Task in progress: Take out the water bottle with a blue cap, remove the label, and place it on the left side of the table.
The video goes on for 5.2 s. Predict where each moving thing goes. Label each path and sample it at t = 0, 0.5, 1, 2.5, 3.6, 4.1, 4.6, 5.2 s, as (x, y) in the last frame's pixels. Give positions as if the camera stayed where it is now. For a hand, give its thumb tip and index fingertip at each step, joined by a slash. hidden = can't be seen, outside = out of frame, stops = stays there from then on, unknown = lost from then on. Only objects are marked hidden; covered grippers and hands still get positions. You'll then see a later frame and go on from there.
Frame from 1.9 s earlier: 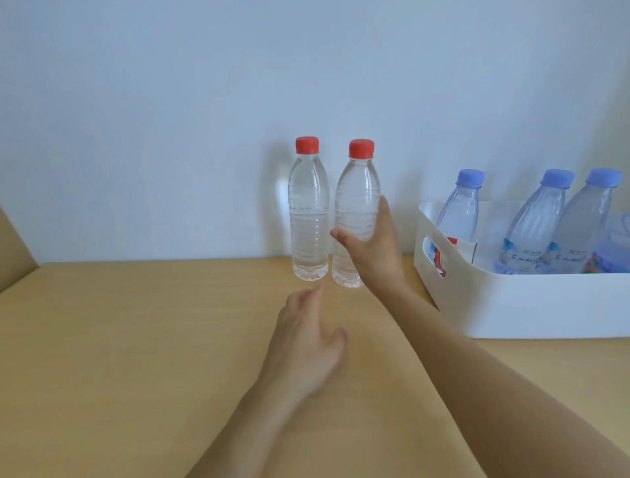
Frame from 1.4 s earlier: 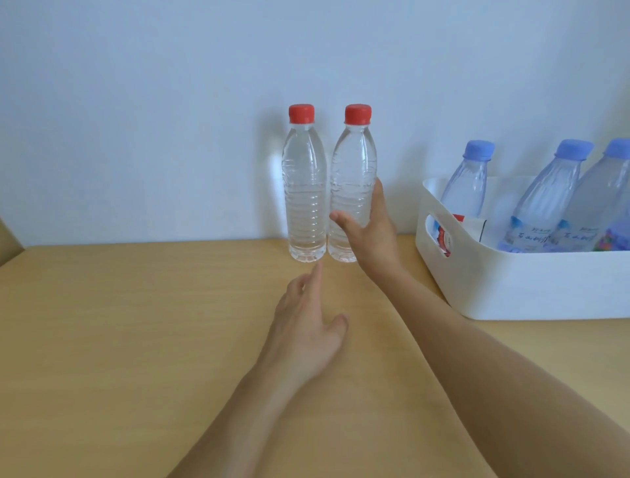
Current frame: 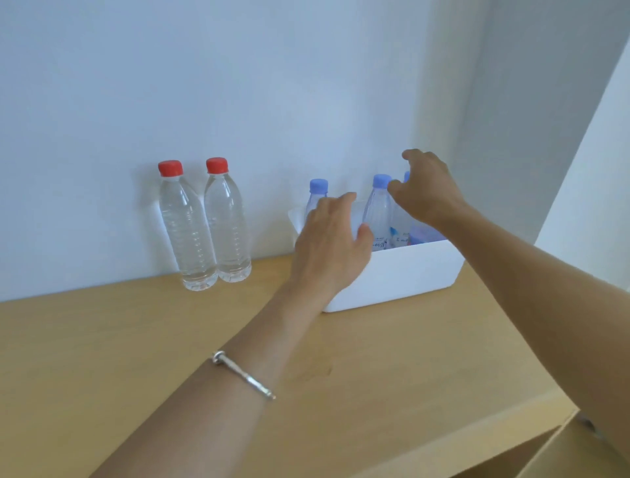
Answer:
purple-tinted ribbed bottle with blue cap: (423, 234) (431, 220) (430, 188) (209, 271) stops
blue label with barcode: hidden hidden (438, 212) (201, 315) stops
left hand: (361, 218)/(351, 187) (419, 230)/(403, 211) (419, 201)/(393, 172) (218, 322)/(195, 271) (199, 314)/(191, 268) (185, 317)/(190, 265) (194, 310)/(192, 266) (188, 306)/(193, 268)
right hand: (396, 177)/(405, 155) (421, 209)/(441, 193) (414, 167)/(441, 139) (201, 304)/(200, 279) (203, 297)/(198, 282) (201, 304)/(205, 278) (207, 302)/(203, 279) (208, 300)/(203, 280)

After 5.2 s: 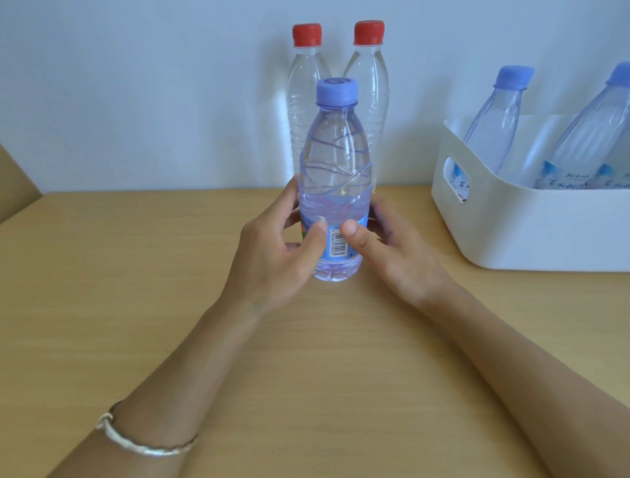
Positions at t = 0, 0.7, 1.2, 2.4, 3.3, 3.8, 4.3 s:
left hand: (318, 224)/(327, 176) (311, 231)/(327, 173) (323, 226)/(325, 166) (331, 226)/(314, 244) (325, 235)/(317, 242) (335, 230)/(318, 240) (314, 230)/(309, 241)
right hand: (342, 221)/(334, 196) (341, 221)/(335, 196) (341, 221)/(335, 197) (325, 255)/(335, 202) (323, 245)/(335, 201) (318, 249)/(337, 205) (325, 241)/(335, 199)

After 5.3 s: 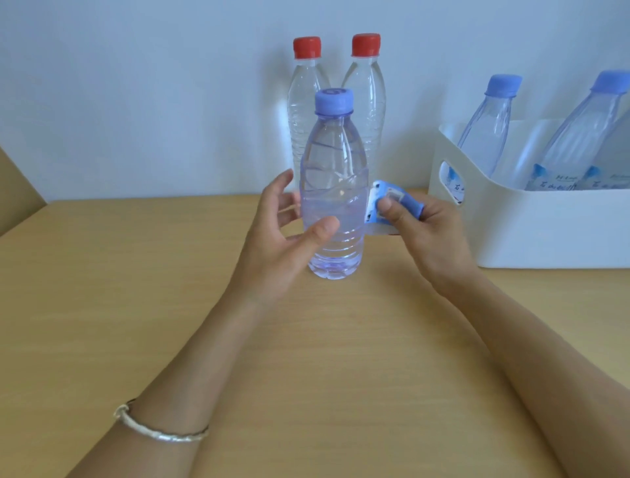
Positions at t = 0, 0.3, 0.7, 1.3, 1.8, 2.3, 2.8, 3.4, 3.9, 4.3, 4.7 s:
purple-tinted ribbed bottle with blue cap: (334, 185) (334, 187) (390, 149) outside (507, 36) (280, 173) (253, 149) (254, 143) stops
blue label with barcode: (392, 202) (390, 206) (456, 166) outside hidden hidden hidden hidden hidden hidden hidden
left hand: (337, 225)/(298, 172) (356, 249)/(327, 203) (403, 226)/(371, 203) outside (528, 131)/(485, 95) (307, 224)/(297, 198) (279, 191)/(260, 168) (282, 179)/(243, 171) (297, 211)/(297, 186) (335, 213)/(298, 167) (326, 185)/(289, 158)
right hand: (377, 201)/(374, 225) (372, 203)/(379, 203) (434, 164)/(436, 160) outside (510, 104)/(503, 65) (282, 208)/(286, 178) (252, 183)/(268, 157) (279, 199)/(271, 184) (318, 245)/(293, 217) (347, 217)/(363, 186) (354, 190)/(361, 183)

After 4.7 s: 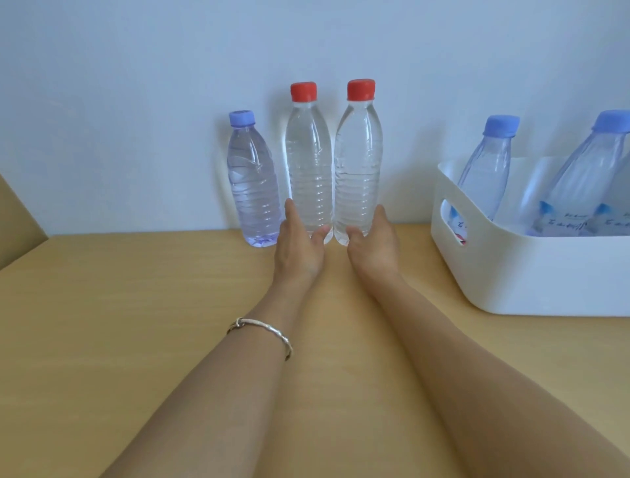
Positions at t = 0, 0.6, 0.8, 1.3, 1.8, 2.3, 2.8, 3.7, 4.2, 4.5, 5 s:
small fluted bottle with blue cap: (482, 181) (482, 181) (482, 181) (482, 181) (492, 185) (558, 110) (346, 224) (331, 240) (332, 238) (320, 228) (332, 226)
transparent label with blue print: (456, 221) (456, 221) (456, 221) (469, 225) (482, 228) (432, 248) (358, 278) (321, 287) (324, 288) (321, 281) (329, 273)
left hand: (324, 222)/(287, 195) (329, 236)/(294, 213) (324, 253)/(297, 220) (342, 269)/(340, 253) (497, 176)/(470, 148) (547, 152)/(531, 39) (371, 238)/(355, 151) (345, 295)/(328, 237) (341, 306)/(335, 258) (305, 283)/(299, 251) (341, 292)/(339, 250)
right hand: (353, 228)/(360, 220) (350, 224)/(366, 208) (348, 224)/(372, 206) (441, 149)/(435, 146) (491, 138)/(509, 130) (550, 74)/(553, 62) (333, 194)/(329, 183) (325, 279)/(327, 242) (326, 280)/(329, 247) (338, 269)/(342, 236) (345, 276)/(352, 254)

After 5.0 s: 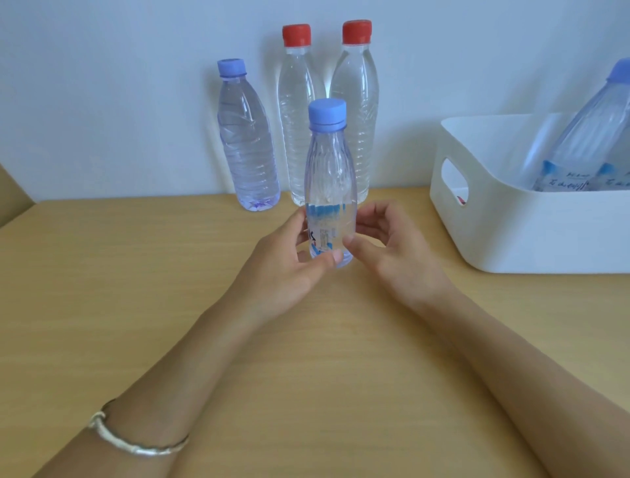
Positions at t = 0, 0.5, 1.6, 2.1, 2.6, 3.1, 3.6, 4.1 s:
left hand: (340, 252)/(338, 211) (334, 240)/(338, 218) (324, 240)/(330, 216) (318, 242)/(312, 255) (323, 235)/(322, 242) (312, 234)/(311, 243) (329, 239)/(320, 240) (311, 237)/(310, 244)
right hand: (343, 237)/(351, 214) (340, 228)/(341, 204) (331, 230)/(332, 202) (331, 228)/(334, 203) (334, 225)/(337, 202) stops

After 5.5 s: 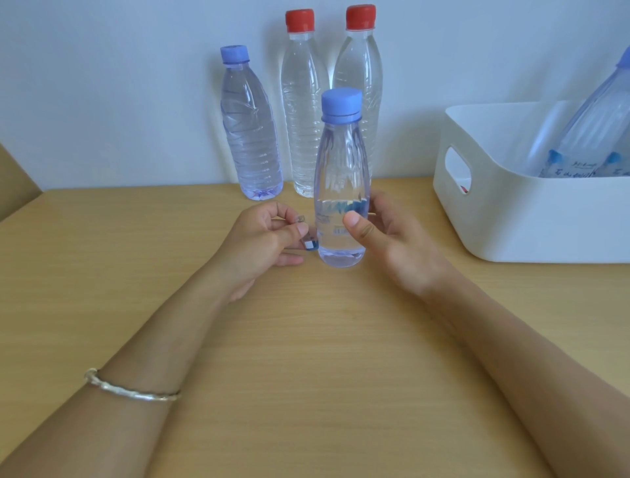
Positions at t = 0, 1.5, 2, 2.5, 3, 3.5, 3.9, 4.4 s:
small fluted bottle with blue cap: (342, 179) (338, 187) (308, 180) (312, 187) (314, 187) (301, 182) (277, 178) (285, 178)
transparent label with blue print: (315, 234) (337, 251) (314, 235) (325, 239) (333, 240) (324, 236) (317, 229) (326, 230)
left hand: (304, 225)/(300, 225) (329, 244)/(326, 195) (342, 230)/(288, 183) (323, 252)/(322, 187) (327, 251)/(325, 190) (324, 242)/(305, 189) (318, 231)/(283, 183) (319, 236)/(290, 186)
right hand: (344, 214)/(337, 194) (357, 225)/(353, 189) (328, 220)/(326, 218) (329, 231)/(340, 219) (350, 217)/(341, 227) (342, 222)/(337, 225) (331, 237)/(334, 235) (333, 229)/(329, 234)

